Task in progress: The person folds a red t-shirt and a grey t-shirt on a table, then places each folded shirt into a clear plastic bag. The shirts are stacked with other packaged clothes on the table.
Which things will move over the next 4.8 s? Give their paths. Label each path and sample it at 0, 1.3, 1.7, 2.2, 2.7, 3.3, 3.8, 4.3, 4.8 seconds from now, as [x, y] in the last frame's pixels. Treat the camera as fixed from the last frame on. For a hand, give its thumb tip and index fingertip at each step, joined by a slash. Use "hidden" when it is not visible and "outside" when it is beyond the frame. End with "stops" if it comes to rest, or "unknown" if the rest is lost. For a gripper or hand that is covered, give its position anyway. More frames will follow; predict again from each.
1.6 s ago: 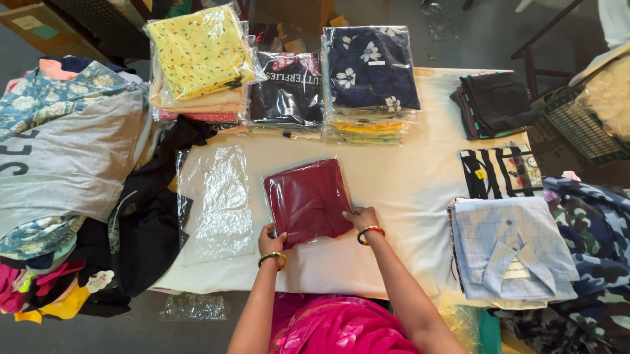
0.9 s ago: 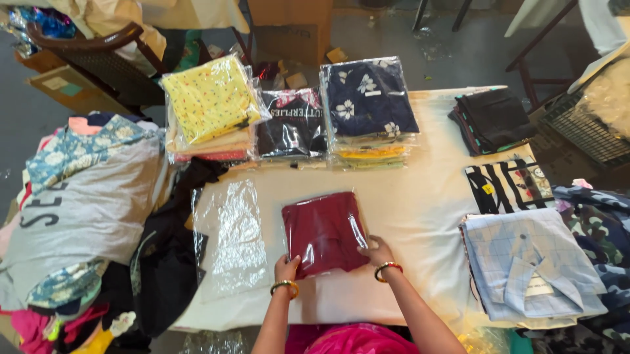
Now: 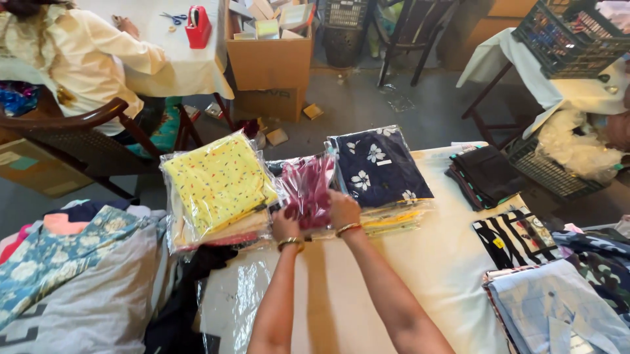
red t-shirt in clear bag: [306, 189] [302, 200] stops
yellow patterned garment in clear bag: [219, 185] [219, 185] [219, 185] [219, 185] [209, 190] [212, 202] stops
left hand: [292, 217]/[288, 207] [304, 201]/[298, 180] [303, 202]/[298, 182] [311, 229]/[311, 213] [195, 241]/[205, 221] outside/[249, 336] outside/[290, 348] outside outside
right hand: [330, 199]/[328, 194] [306, 203]/[307, 182] [306, 205]/[307, 184] [303, 201]/[308, 186] [253, 227]/[263, 210] [357, 341]/[349, 310] outside outside outside

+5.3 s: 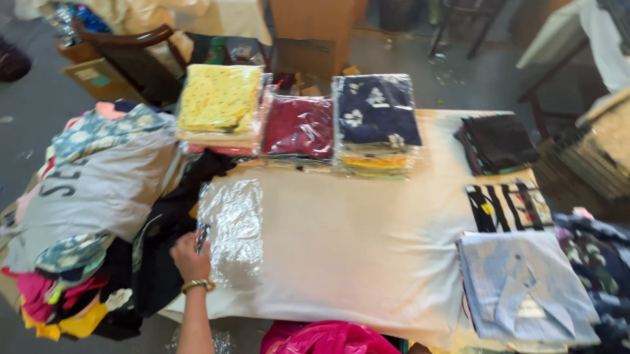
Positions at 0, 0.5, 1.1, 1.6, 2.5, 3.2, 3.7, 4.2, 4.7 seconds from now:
grey printed t-shirt: [103, 192] [119, 196] [266, 252] [319, 228] [336, 245] [329, 237] [332, 236] [328, 239] [328, 234]
left hand: [208, 240]/[202, 232] [147, 215]/[149, 226] [328, 264]/[323, 239] [281, 242]/[289, 238] [265, 186]/[268, 188] [255, 276]/[251, 274] [263, 279]/[250, 277] [240, 272]/[230, 262] [245, 261]/[242, 235]

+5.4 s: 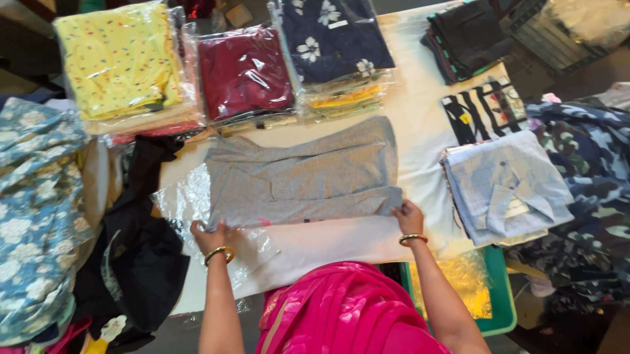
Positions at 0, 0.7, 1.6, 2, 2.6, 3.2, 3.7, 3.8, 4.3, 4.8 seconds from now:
grey printed t-shirt: [303, 179] [304, 198] [303, 196] [309, 195] [307, 197] [309, 207] [310, 206] [310, 206] [304, 185] [302, 184]
left hand: [221, 221]/[193, 219] [219, 255]/[196, 243] [224, 203]/[214, 192] [227, 158]/[214, 140] [212, 152]/[210, 150] [209, 222]/[214, 216] [223, 192]/[219, 183] [224, 192]/[216, 185] [230, 184]/[231, 171] [229, 194]/[232, 192]
right hand: [391, 207]/[395, 204] [401, 220]/[408, 207] [386, 187]/[389, 172] [382, 146]/[379, 128] [391, 147]/[391, 143] [399, 185]/[396, 181] [385, 175]/[389, 166] [386, 170]/[391, 164] [382, 160]/[383, 144] [387, 162]/[384, 162]

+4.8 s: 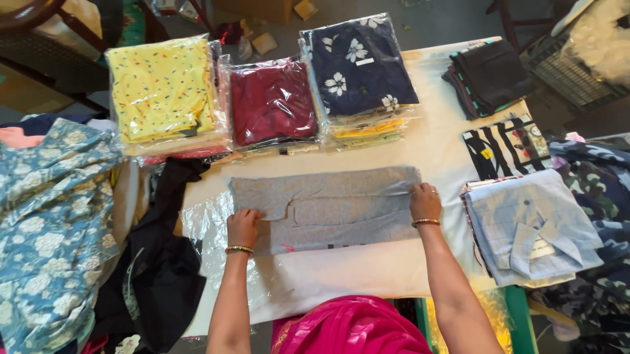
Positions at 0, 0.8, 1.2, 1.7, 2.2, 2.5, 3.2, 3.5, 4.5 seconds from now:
grey printed t-shirt: [328, 210] [324, 212] [321, 210] [328, 208] [331, 209] [328, 213] [328, 211] [324, 214] [313, 223]
left hand: [255, 219]/[258, 216] [282, 206]/[283, 195] [258, 205]/[245, 187] [258, 200]/[243, 182] [313, 240]/[305, 219] [272, 254]/[260, 241] [425, 277]/[430, 257] [432, 264]/[433, 237] [397, 268]/[402, 249]
right hand: [413, 191]/[411, 191] [346, 207]/[341, 189] [391, 183]/[401, 163] [396, 182]/[406, 164] [403, 195]/[424, 173] [407, 202]/[427, 185] [413, 184]/[425, 169] [407, 183]/[410, 171] [392, 181]/[388, 172]

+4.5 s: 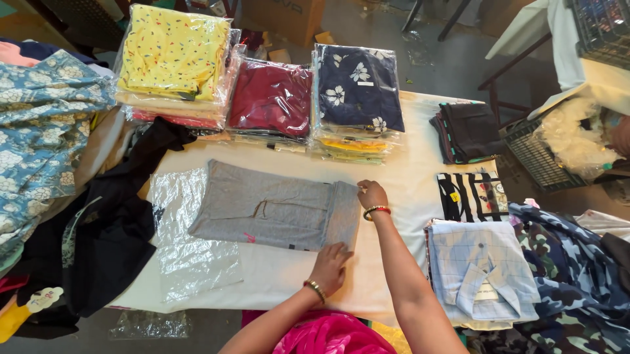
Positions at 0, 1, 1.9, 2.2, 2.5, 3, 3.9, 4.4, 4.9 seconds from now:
grey printed t-shirt: [276, 209] [261, 209] [243, 211] [244, 213] [238, 207] [271, 166] [288, 203] [289, 208] [286, 203]
left hand: [342, 270]/[351, 253] [309, 260]/[303, 240] [198, 231]/[187, 220] [189, 228]/[180, 219] [197, 225]/[188, 220] [221, 165]/[225, 160] [255, 222]/[252, 214] [264, 218]/[247, 205] [271, 221]/[262, 207]
right hand: [360, 192]/[359, 184] [308, 184]/[305, 179] [216, 173]/[218, 164] [211, 173]/[213, 165] [213, 169]/[209, 154] [305, 145]/[305, 137] [319, 221]/[326, 212] [314, 217]/[326, 204] [305, 211]/[311, 204]

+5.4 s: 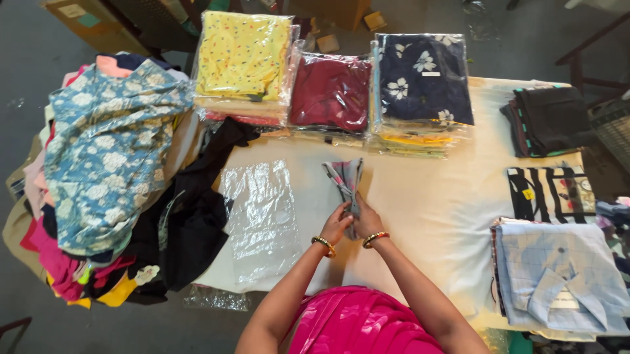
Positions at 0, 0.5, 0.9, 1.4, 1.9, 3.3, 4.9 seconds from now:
grey printed t-shirt: [345, 192] [368, 198] [382, 201] [383, 205] [398, 200] [395, 215] [395, 215]
empty clear plastic bag: [260, 221] [259, 215] [299, 206] [292, 206] [245, 201] [245, 217] [245, 217]
left hand: [350, 216]/[349, 201] [293, 246]/[276, 218] [331, 236]/[317, 206] [320, 239]/[308, 207] [268, 225]/[259, 209] [325, 246]/[326, 239] [326, 257]/[330, 258]
right hand: [350, 217]/[356, 188] [380, 216]/[379, 191] [393, 222]/[395, 195] [400, 226]/[399, 199] [409, 220]/[414, 194] [436, 342]/[471, 346] unknown

